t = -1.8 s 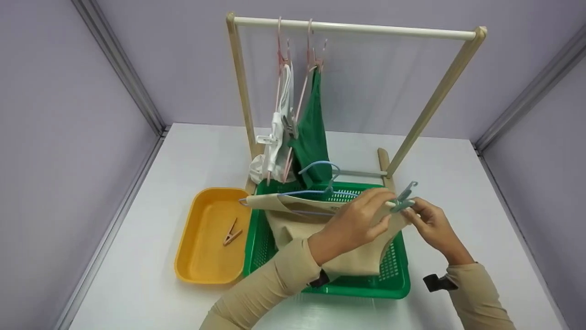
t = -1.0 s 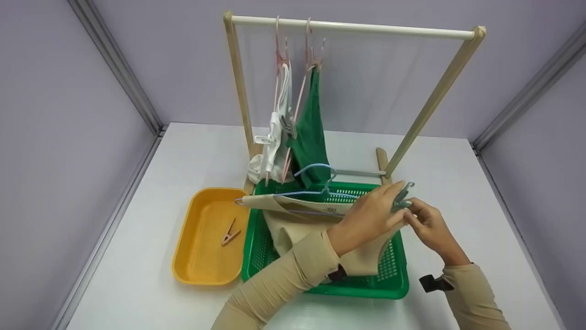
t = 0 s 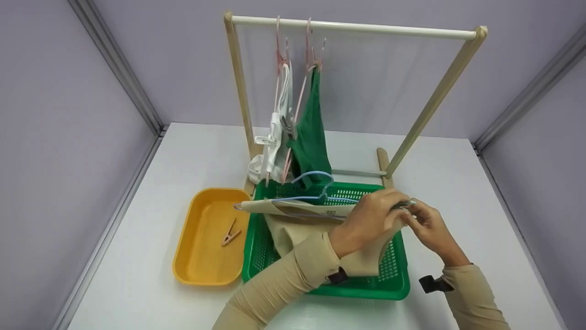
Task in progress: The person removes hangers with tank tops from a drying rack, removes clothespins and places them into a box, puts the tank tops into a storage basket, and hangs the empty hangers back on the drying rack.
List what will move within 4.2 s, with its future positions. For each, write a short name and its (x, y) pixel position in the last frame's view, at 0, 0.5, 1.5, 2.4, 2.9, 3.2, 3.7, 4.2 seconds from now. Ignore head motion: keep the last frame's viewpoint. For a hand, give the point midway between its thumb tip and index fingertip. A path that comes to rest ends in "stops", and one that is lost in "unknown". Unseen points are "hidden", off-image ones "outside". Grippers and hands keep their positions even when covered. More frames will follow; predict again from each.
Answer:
green clothespin: (403, 204) (404, 209) (355, 231) (289, 216) (271, 212) (255, 210) (240, 209) (222, 215)
beige tank top: (314, 230) (314, 231) (325, 233) (331, 237) stops
blue wire hanger: (323, 200) (326, 196) (331, 191) (335, 190) stops
left hand: (406, 204) (406, 206) (364, 234) (295, 216) (276, 213) (262, 210) (247, 210) (232, 216)

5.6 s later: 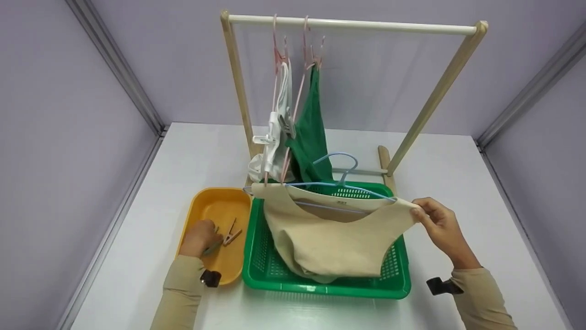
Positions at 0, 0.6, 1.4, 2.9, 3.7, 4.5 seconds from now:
blue wire hanger: (341, 188) (339, 189) (340, 190) (338, 199) (341, 197) (335, 200)
left hand: (220, 236) (234, 208) (249, 192) (269, 202) (260, 200) (270, 203)

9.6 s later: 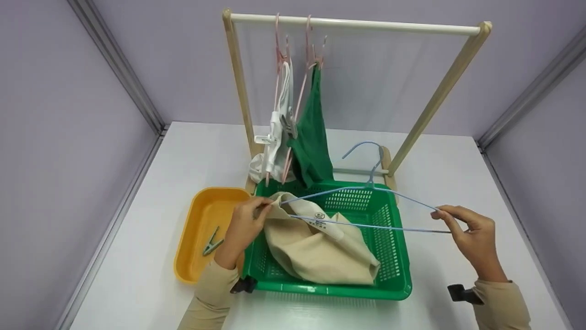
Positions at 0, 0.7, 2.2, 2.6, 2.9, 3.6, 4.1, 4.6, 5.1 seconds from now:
blue wire hanger: (369, 197) (387, 187) (408, 163) (416, 148) (423, 133) (436, 102) (441, 97) (434, 103) (435, 102)
left hand: (275, 204) (280, 217) (268, 214) stops
right hand: (437, 210) (456, 211) (475, 200) (473, 191) (476, 180) (480, 155) (481, 148) (473, 149) (468, 150)

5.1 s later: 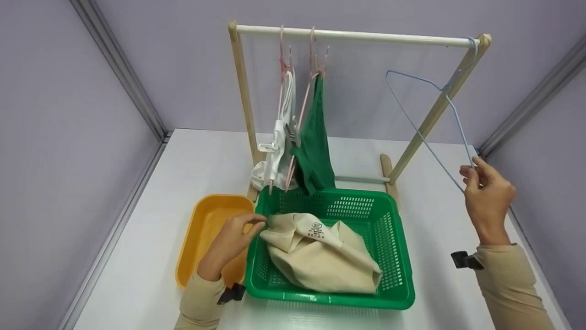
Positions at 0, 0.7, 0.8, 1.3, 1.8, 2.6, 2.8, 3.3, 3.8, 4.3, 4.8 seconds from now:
right hand: (470, 159) (469, 166) (469, 166) (456, 166) (430, 172) (372, 187) (360, 187) (332, 191) (312, 190) (300, 170) (297, 164)

